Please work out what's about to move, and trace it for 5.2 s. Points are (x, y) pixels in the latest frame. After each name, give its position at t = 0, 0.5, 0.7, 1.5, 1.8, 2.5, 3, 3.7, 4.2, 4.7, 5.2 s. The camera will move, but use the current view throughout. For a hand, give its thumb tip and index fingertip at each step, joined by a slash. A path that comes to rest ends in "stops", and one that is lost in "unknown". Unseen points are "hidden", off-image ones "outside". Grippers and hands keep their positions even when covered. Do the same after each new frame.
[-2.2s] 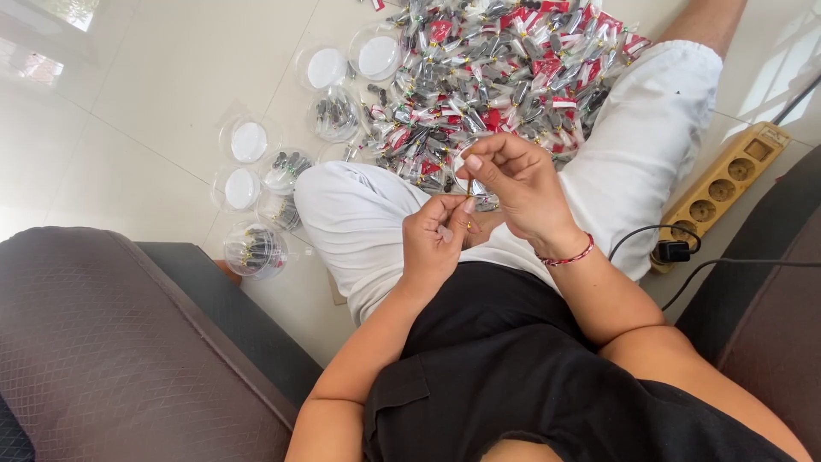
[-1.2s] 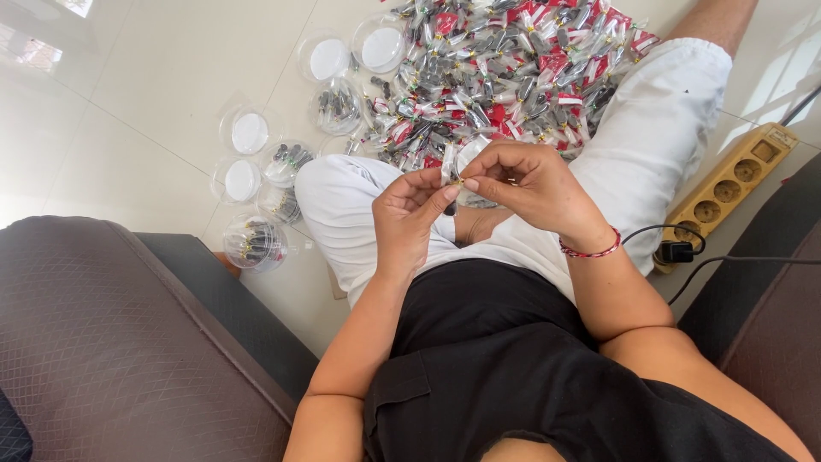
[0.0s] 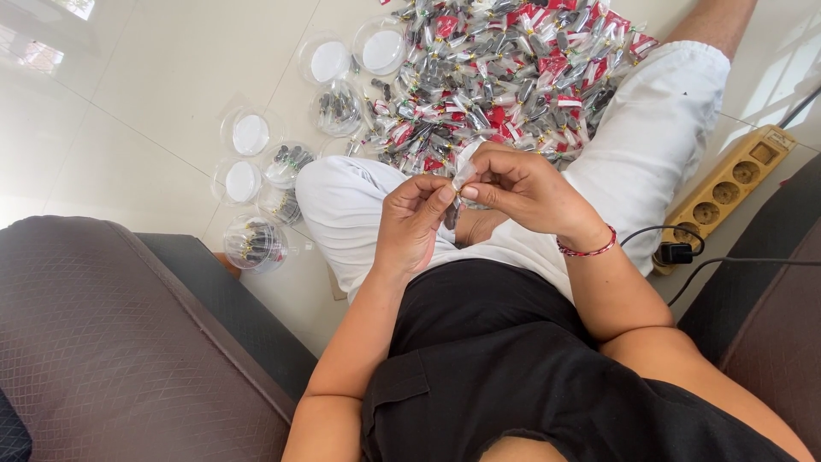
small clear packet of dark pieces: (455, 196) (456, 210) (450, 208) (442, 187) (446, 198) (447, 203) (453, 190) (449, 202) (451, 194) stops
left hand: (455, 188)/(453, 184) (452, 200)/(438, 177) (447, 196)/(428, 181) (437, 178)/(441, 185) (441, 190)/(445, 196) (446, 193)/(452, 195) (442, 182)/(441, 177) (447, 191)/(447, 190) (446, 179)/(447, 176) (442, 182)/(448, 184) (441, 183)/(441, 181)
right hand: (463, 191)/(465, 189) (457, 204)/(449, 200) (454, 201)/(453, 197) (456, 183)/(454, 187) (460, 189)/(459, 191) (449, 202)/(447, 195) (458, 187)/(461, 188) (454, 198)/(456, 203) (461, 187)/(464, 184) (462, 185)/(464, 184) (460, 187)/(464, 191)

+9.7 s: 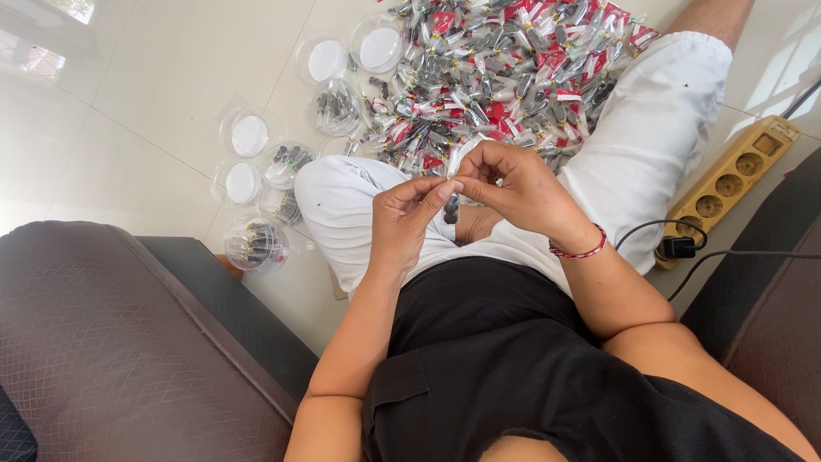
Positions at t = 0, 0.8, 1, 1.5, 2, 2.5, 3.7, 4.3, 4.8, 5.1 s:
small clear packet of dark pieces: (452, 194) (445, 196) (445, 197) (450, 194) (445, 195) (445, 201) (450, 191) (448, 186) (438, 186) (433, 196)
left hand: (454, 185)/(450, 177) (445, 184)/(443, 183) (443, 183)/(438, 178) (456, 192)/(449, 179) (444, 184)/(441, 176) (446, 185)/(442, 183) (448, 186)/(446, 180) (447, 179)/(447, 174) (434, 182)/(438, 181) (435, 189)/(432, 186)
right hand: (454, 186)/(460, 181) (457, 183)/(460, 188) (453, 184)/(456, 188) (457, 186)/(463, 185) (460, 185)/(465, 187) (456, 186)/(463, 196) (450, 181)/(451, 170) (445, 168)/(446, 169) (441, 180)/(440, 167) (430, 201)/(428, 197)

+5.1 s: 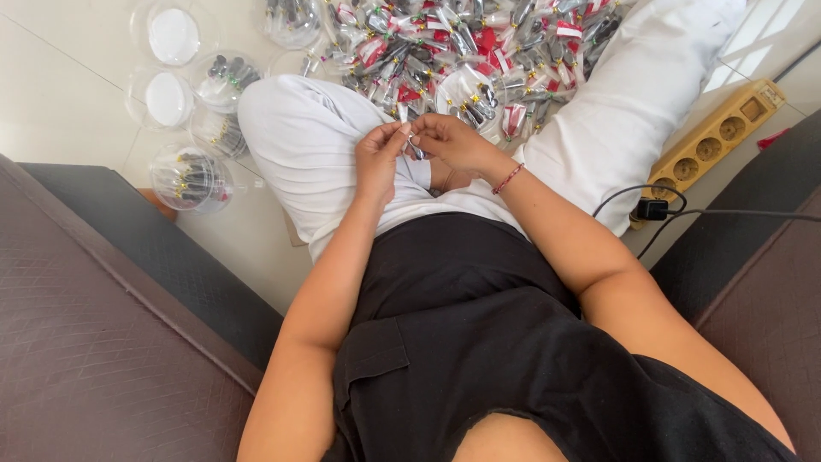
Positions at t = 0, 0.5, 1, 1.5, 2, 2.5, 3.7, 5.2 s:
small clear packet of dark pieces: (410, 135) (418, 147) (415, 142) (468, 98) (457, 117) hidden hidden hidden
round clear plastic container: (466, 99) (466, 99) (466, 99) (466, 99) (466, 99) (466, 86) (459, 115) (461, 129)
small clear packet of dark pieces: hidden hidden hidden hidden hidden hidden (475, 107) (431, 81)
left hand: (414, 126)/(411, 123) (416, 128)/(414, 122) (413, 125)/(414, 119) (400, 125)/(391, 110) (381, 119)/(374, 102) (403, 124)/(401, 110) (439, 146)/(423, 145) (426, 107)/(418, 66)
right hand: (407, 140)/(404, 135) (402, 146)/(403, 150) (404, 137)/(405, 143) (462, 86)/(468, 90) (458, 108)/(454, 109) (516, 80)/(504, 70) (484, 108)/(493, 97) (432, 85)/(423, 79)

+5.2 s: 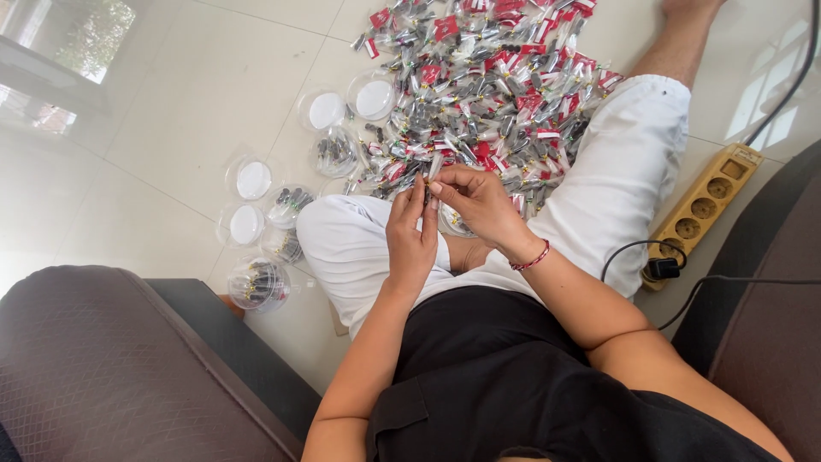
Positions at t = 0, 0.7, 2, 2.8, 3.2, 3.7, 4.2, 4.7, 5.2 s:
small clear packet of dark pieces: (431, 184) (423, 209) (433, 199) (426, 205) (430, 207) (424, 201) (435, 199) (441, 207) (424, 203)
gold twist tie: (430, 189) (423, 206) (428, 206) (428, 204) (432, 208) (427, 202) (435, 199) (439, 209) (427, 201)
left hand: (430, 202)/(420, 175) (430, 216)/(414, 181) (430, 213)/(418, 183) (422, 210)/(424, 190) (426, 217)/(428, 196) (419, 207)/(423, 186) (425, 212)/(424, 184) (427, 213)/(431, 193) (420, 210)/(416, 197)
right hand: (431, 186)/(426, 183) (431, 208)/(439, 206) (426, 215)/(437, 199) (437, 202)/(437, 206) (439, 204)/(443, 210) (435, 203)/(434, 201) (445, 197)/(445, 204) (447, 203)/(450, 218) (442, 209)/(445, 193)

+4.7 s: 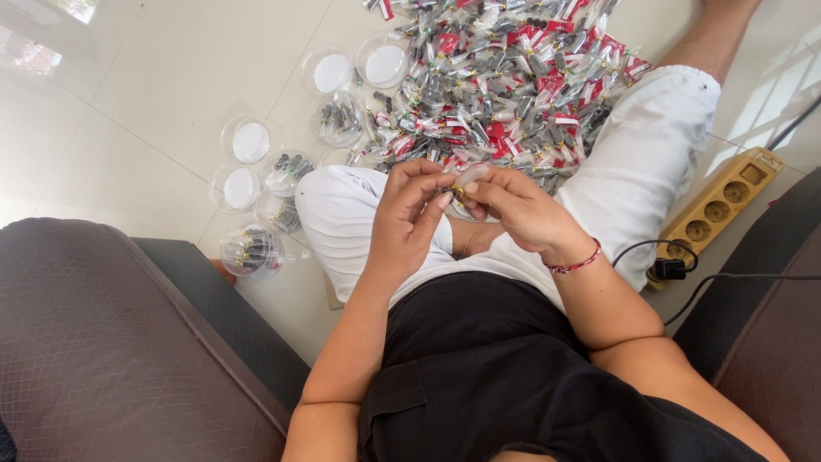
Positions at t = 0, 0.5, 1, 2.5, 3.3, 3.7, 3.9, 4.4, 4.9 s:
small clear packet of dark pieces: (460, 189) (441, 183) (446, 188) (452, 187) (438, 184) (454, 195) (457, 192) (437, 182) (435, 199)
gold twist tie: (458, 191) (445, 181) (455, 186) (457, 195) (445, 181) (457, 191) (459, 188) stops
left hand: (445, 194)/(451, 173) (436, 190)/(433, 176) (446, 193)/(441, 180) (445, 196)/(443, 186) (433, 188)/(430, 178) (451, 203)/(449, 186) (453, 197)/(454, 180) (442, 190)/(442, 175) (452, 197)/(457, 185)
right hand: (466, 185)/(468, 201) (461, 191)/(467, 174) (461, 188)/(464, 184) (466, 189)/(469, 193) (456, 191)/(458, 175) (468, 179)/(462, 190) (468, 179)/(464, 190) stops

